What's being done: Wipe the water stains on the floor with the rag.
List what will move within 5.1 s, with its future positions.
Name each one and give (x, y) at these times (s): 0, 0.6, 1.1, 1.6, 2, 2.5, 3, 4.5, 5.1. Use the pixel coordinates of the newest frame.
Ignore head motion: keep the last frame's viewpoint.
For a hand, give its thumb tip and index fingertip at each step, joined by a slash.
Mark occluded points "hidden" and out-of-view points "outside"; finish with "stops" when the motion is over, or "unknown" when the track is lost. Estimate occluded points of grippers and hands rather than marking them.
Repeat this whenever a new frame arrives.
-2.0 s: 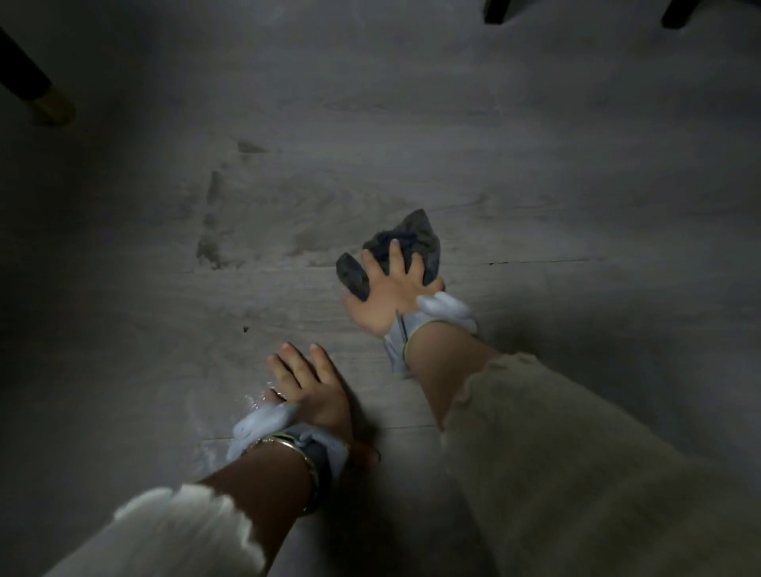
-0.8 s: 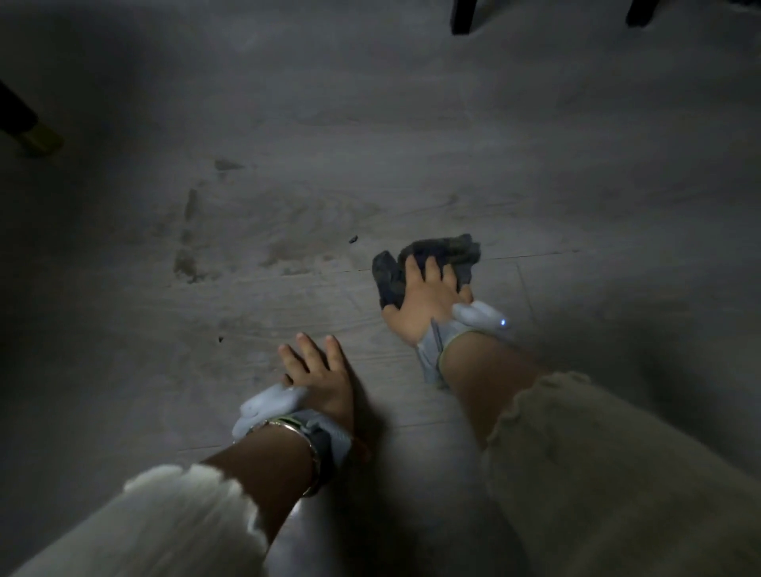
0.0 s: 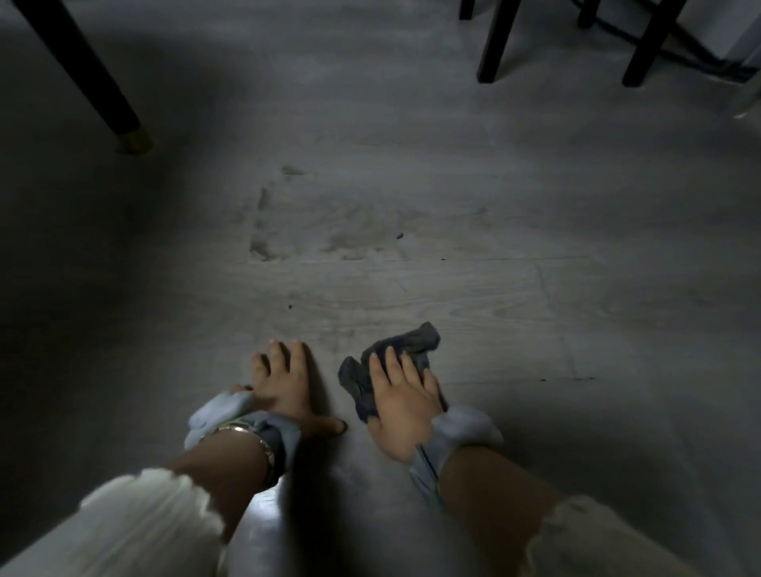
dark gray and navy rag: (388, 364) (370, 260) (361, 348) (327, 294) (321, 238) (307, 353) (347, 360) (278, 347) (283, 336)
left hand: (346, 423)/(294, 333) (342, 400)/(292, 316) (296, 425)/(239, 339) (282, 384)/(233, 300) (277, 385)/(232, 299) (233, 405)/(222, 346) (192, 409)/(182, 351) (217, 368)/(189, 332) (196, 397)/(175, 345)
right hand: (366, 407)/(371, 346) (340, 285)/(357, 248) (321, 421)/(339, 351) (289, 317)/(307, 279) (288, 271)/(304, 236) (296, 333)/(284, 349) (282, 396)/(308, 345) (281, 340)/(282, 328) (258, 392)/(273, 340)

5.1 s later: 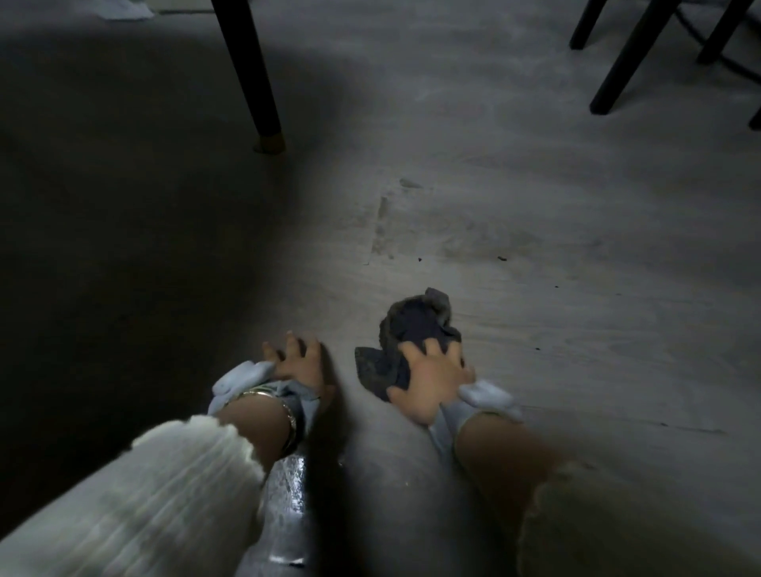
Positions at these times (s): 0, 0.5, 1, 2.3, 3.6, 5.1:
dark gray and navy rag: (411, 339) (378, 297) (379, 282) (351, 280) (491, 259) (551, 266)
left hand: (331, 382)/(312, 331) (358, 352)/(314, 291) (347, 361)/(302, 297) (323, 384)/(262, 312) (453, 294)/(427, 263) (493, 282)/(497, 244)
right hand: (388, 387)/(398, 341) (348, 318)/(347, 284) (347, 309)/(351, 273) (322, 311)/(322, 280) (455, 264)/(474, 239) (515, 262)/(539, 241)

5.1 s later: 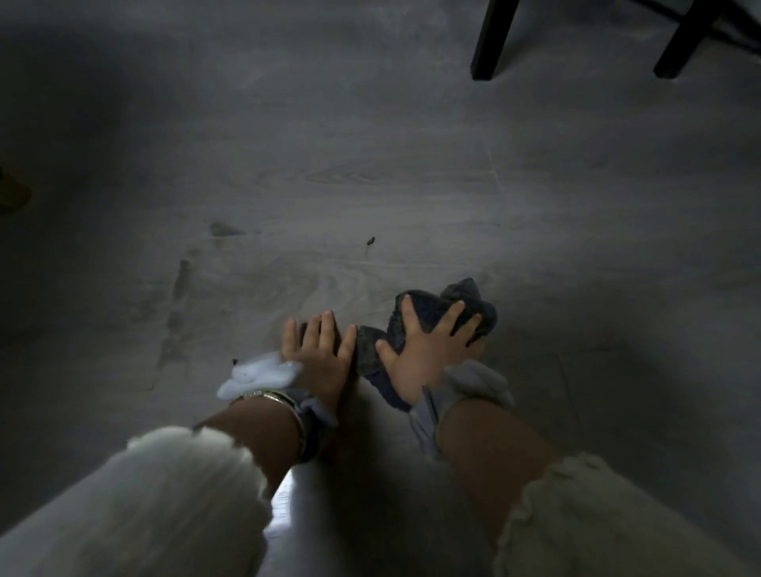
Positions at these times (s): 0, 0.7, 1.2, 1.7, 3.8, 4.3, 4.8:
dark gray and navy rag: (426, 327) (414, 250) (408, 302) (402, 275) hidden (309, 226) (324, 284)
left hand: (345, 374)/(348, 310) (348, 384)/(347, 312) (346, 381)/(337, 320) (349, 431)/(330, 365) (245, 385)/(206, 351) unknown
right hand: (376, 333)/(409, 290) (373, 256)/(397, 222) (366, 329)/(382, 289) (370, 284)/(377, 251) unknown

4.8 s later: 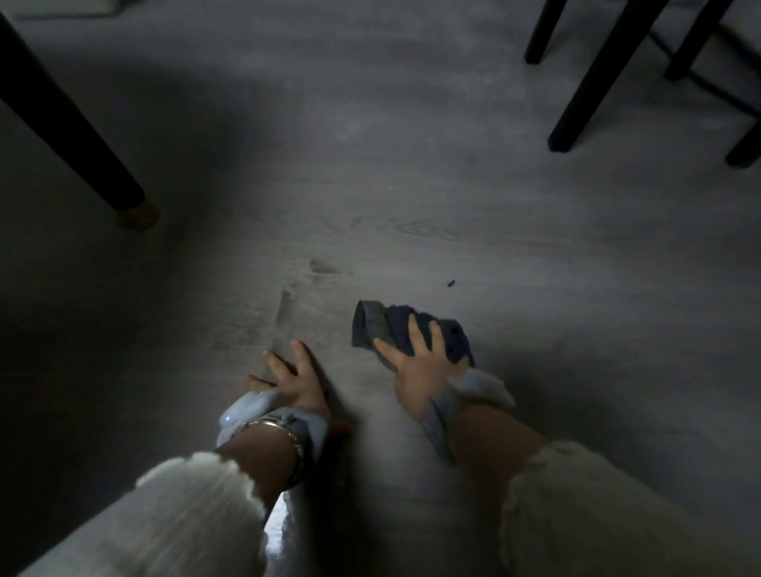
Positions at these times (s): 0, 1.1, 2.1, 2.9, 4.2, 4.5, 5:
dark gray and navy rag: (409, 332) (463, 280) (544, 299) (499, 423) (302, 325) (308, 401) (283, 386)
left hand: (343, 408)/(294, 337) (412, 353)/(385, 291) (475, 360)/(477, 312) (404, 406)/(413, 342) (264, 414)/(233, 329) (241, 432)/(223, 348) (180, 408)/(190, 342)
right hand: (397, 371)/(372, 334) (456, 310)/(433, 273) (521, 306)/(532, 290) (482, 456)/(455, 413) (287, 364)/(271, 325) (285, 437)/(285, 397) (241, 431)/(252, 388)

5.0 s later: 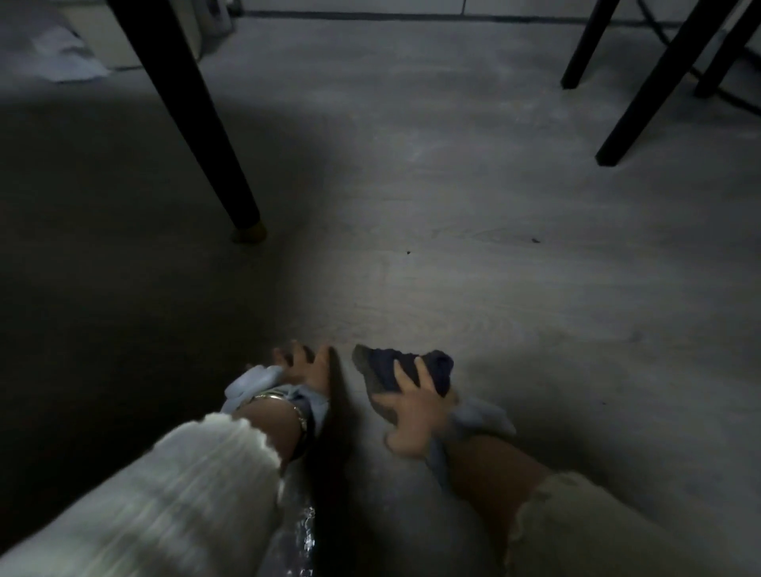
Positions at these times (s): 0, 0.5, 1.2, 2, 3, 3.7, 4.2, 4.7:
dark gray and navy rag: (402, 372) (360, 305) (353, 358) (326, 299) (403, 299) (412, 226) (444, 275) (468, 228)
left hand: (323, 390)/(321, 335) (337, 364)/(307, 322) (330, 420)/(282, 345) (287, 384)/(267, 361) (384, 343)/(346, 283) (409, 294)/(380, 245) (415, 297)/(394, 255) (447, 320)/(406, 252)
right hand: (374, 410)/(371, 376) (353, 318)/(332, 287) (337, 379)/(321, 350) (317, 306)/(302, 278) (405, 298)/(395, 270) (407, 241)/(394, 211) (441, 303)/(420, 267) (475, 249)/(459, 213)

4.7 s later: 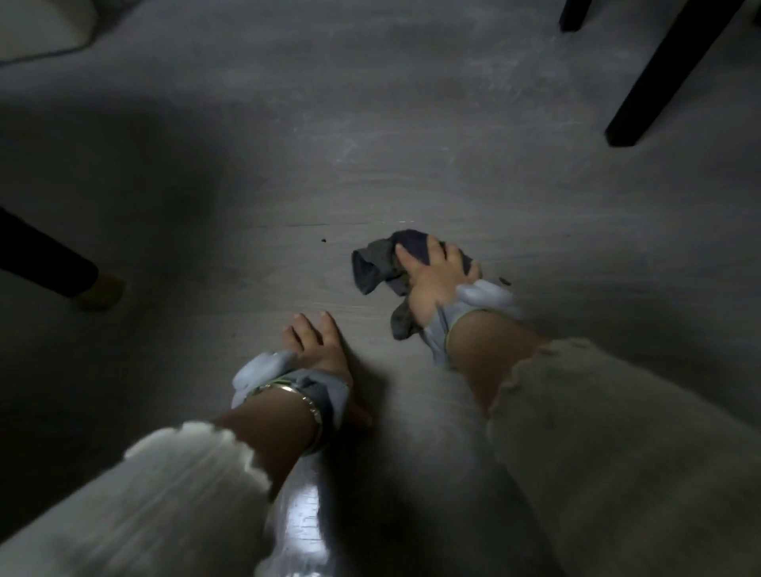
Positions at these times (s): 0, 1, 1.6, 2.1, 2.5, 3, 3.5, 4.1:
dark gray and navy rag: (410, 264) (516, 277) (529, 280) (405, 389) (244, 335) (245, 387) (202, 565) (176, 459)
left hand: (364, 425)/(316, 309) (492, 430)/(429, 310) (504, 424)/(430, 310) (319, 457)/(250, 351) (263, 420)/(212, 373) (225, 524)/(192, 398) outside/(104, 538) outside
right hand: (419, 297)/(397, 241) (522, 301)/(505, 254) (519, 306)/(505, 267) (380, 417)/(366, 372) (211, 370)/(206, 328) (246, 438)/(205, 385) outside (136, 501)/(135, 447)

